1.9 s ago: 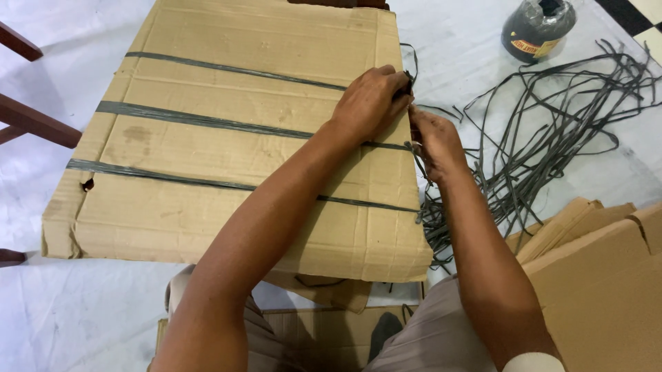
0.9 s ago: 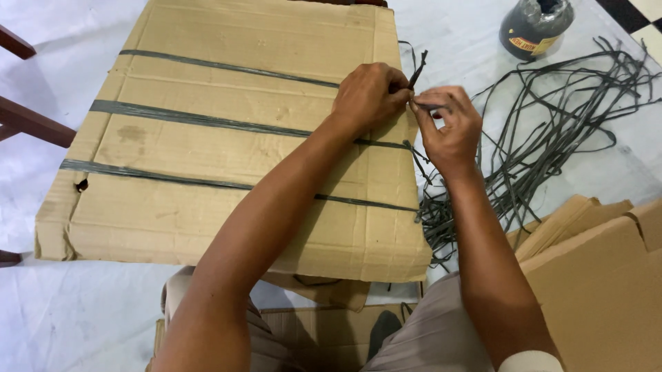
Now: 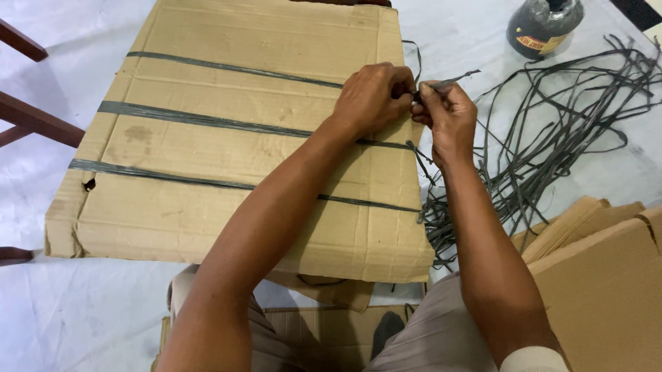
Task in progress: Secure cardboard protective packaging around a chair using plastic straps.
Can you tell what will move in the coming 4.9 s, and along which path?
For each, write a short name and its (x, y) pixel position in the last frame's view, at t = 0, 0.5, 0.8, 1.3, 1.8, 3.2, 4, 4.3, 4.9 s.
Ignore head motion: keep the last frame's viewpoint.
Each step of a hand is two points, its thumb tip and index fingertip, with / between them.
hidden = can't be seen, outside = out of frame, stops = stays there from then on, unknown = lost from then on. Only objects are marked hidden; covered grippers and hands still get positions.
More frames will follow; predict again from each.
dark grey plastic strap: (264, 72) (263, 72) (263, 73) (262, 73) (261, 71) (254, 61) (254, 53) stops
dark grey plastic strap: hidden hidden hidden hidden hidden hidden hidden (389, 260) (423, 245)
left hand: (409, 99)/(407, 92) (406, 94)/(405, 90) (407, 96)/(405, 86) (407, 91)/(408, 87) (410, 97)/(405, 93) (402, 94)/(411, 74) (416, 339)/(427, 331) (376, 289)/(376, 279) (367, 290)/(372, 271)
right hand: (425, 88)/(423, 87) (422, 90)/(413, 92) (413, 101)/(411, 98) (419, 99)/(410, 106) (420, 97)/(415, 107) (413, 149)/(410, 137) (398, 246)/(398, 232) (395, 262)/(398, 260) (422, 246)/(426, 244)

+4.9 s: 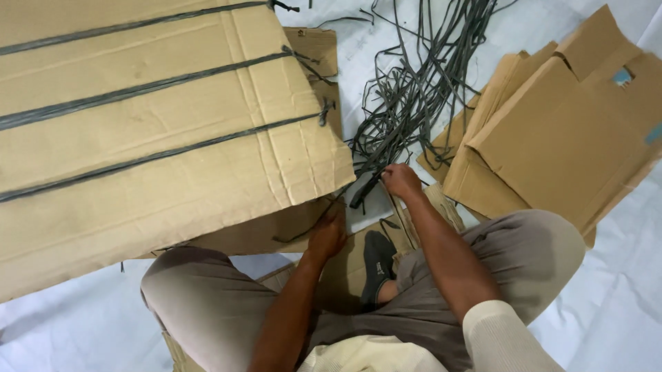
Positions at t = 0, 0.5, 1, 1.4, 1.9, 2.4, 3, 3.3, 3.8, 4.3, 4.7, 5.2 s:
dark grey plastic strap: (383, 173) (411, 167) (408, 167) (379, 168) (333, 202) (257, 220) (150, 225) (155, 228) (163, 231) (171, 235) (140, 265) (159, 263)
left hand: (345, 233)/(343, 213) (346, 235)/(342, 218) (346, 237)/(342, 210) (346, 226)/(338, 218) (325, 201)/(327, 195) (254, 217)/(262, 219) (15, 255)/(22, 248) (54, 220)/(59, 208) (48, 214)/(57, 197) outside (149, 267)/(162, 278) (260, 229)/(270, 231)
right hand: (382, 173)/(385, 171) (412, 171)/(420, 170) (406, 174)/(410, 171) (378, 171)/(384, 166) (332, 210)/(333, 200) (277, 237)/(277, 229) (149, 226)/(156, 226) (112, 208)/(119, 207) (141, 197)/(144, 194) (227, 243)/(231, 228) (266, 229)/(274, 215) (271, 227)/(270, 224)

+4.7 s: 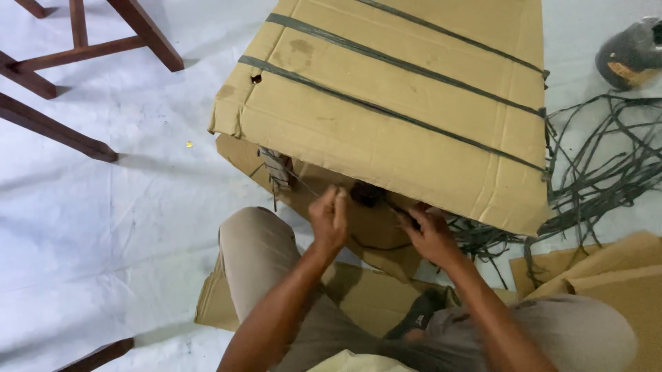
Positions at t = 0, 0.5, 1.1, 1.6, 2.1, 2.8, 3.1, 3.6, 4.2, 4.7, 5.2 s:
dark grey plastic strap: (308, 186) (315, 194) (435, 212) (415, 203) (413, 205) (464, 192) (485, 186) (520, 177) (230, 219) (536, 31) outside
left hand: (341, 191)/(337, 205) (407, 217)/(405, 224) (362, 180)/(369, 178) (398, 194)/(401, 196) (413, 204)/(415, 203) (411, 190)/(412, 172) (424, 187)/(424, 165) (312, 186)/(323, 172) (164, 139)/(166, 137) outside (519, 19)/(529, 7)
right hand: (401, 221)/(407, 215) (418, 221)/(412, 219) (441, 216)/(438, 218) (434, 218)/(436, 209) (432, 215)/(427, 210) (474, 198)/(474, 188) (475, 197)/(477, 181) (530, 180)/(532, 172) (600, 100)/(620, 96) (518, 40)/(513, 46) (502, 37)/(506, 23)

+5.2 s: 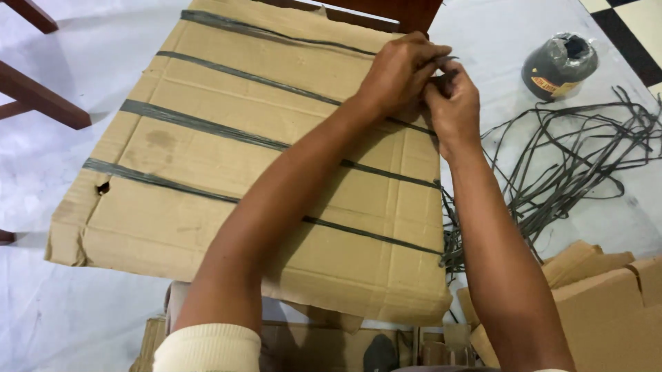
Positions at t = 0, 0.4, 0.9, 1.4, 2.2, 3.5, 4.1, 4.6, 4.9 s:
dark grey plastic strap: (310, 41) (317, 32) (315, 47) (316, 47) (317, 48) (317, 43) (317, 46) (319, 55) (316, 50)
left hand: (438, 61)/(447, 46) (448, 76)/(470, 53) (440, 83)/(447, 67) (438, 73)/(436, 69) (442, 78)/(438, 78) (428, 82)/(467, 46) (448, 64)/(435, 72) (444, 58)/(436, 70) (450, 52)/(443, 67)
right hand: (423, 82)/(424, 66) (440, 78)/(434, 70) (472, 62)/(464, 67) (512, 53)/(520, 52) (449, 46)/(468, 28) (447, 76)/(439, 90) (446, 72)/(450, 76) (441, 92)/(446, 85) (431, 90)/(434, 92)

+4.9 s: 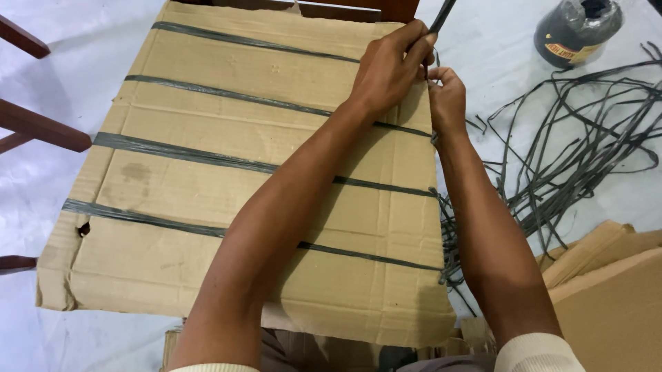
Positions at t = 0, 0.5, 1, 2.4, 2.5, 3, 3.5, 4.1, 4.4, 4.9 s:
dark grey plastic strap: (290, 49) (288, 47) (286, 44) (283, 44) (282, 46) (291, 49) (286, 46) (284, 47) (403, 111) (403, 111)
left hand: (431, 35)/(425, 52) (421, 30)/(420, 49) (429, 33)/(429, 45) (420, 56)/(421, 50) (417, 59)/(421, 49) (421, 65)/(427, 55) (419, 59)/(417, 55) (414, 62)/(413, 56) (426, 79)/(443, 62) (448, 97)/(443, 87)
right hand: (420, 76)/(423, 78) (433, 76)/(433, 94) (427, 72)/(416, 64) (425, 69)/(425, 62) (423, 69)/(426, 64) (442, 70)/(435, 70) (432, 85)/(428, 94) (410, 117)/(414, 106) (408, 128)/(417, 109) (423, 158)/(426, 145)

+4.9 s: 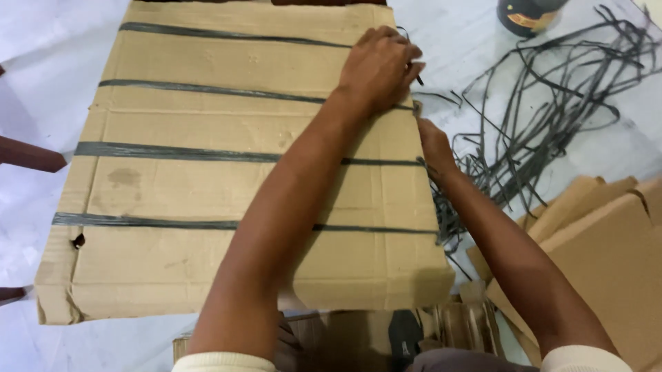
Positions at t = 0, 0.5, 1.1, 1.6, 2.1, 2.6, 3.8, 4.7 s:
dark grey plastic strap: hidden (360, 272) (360, 272) (360, 272) (360, 272) (371, 262) (390, 246) (398, 231)
left hand: (420, 65)/(415, 57) (459, 158)/(460, 150) (383, 292)/(384, 283) (367, 295)/(368, 283) (363, 296)/(358, 287) (354, 293)/(354, 285) (368, 279)/(364, 254) (364, 293)/(365, 276)
right hand: (404, 132)/(406, 119) (418, 223)/(417, 211) (400, 273)/(401, 268) (396, 274)/(395, 271) (392, 263)/(391, 254) (386, 243)/(387, 232) (424, 252)/(425, 251) (458, 220)/(462, 208)

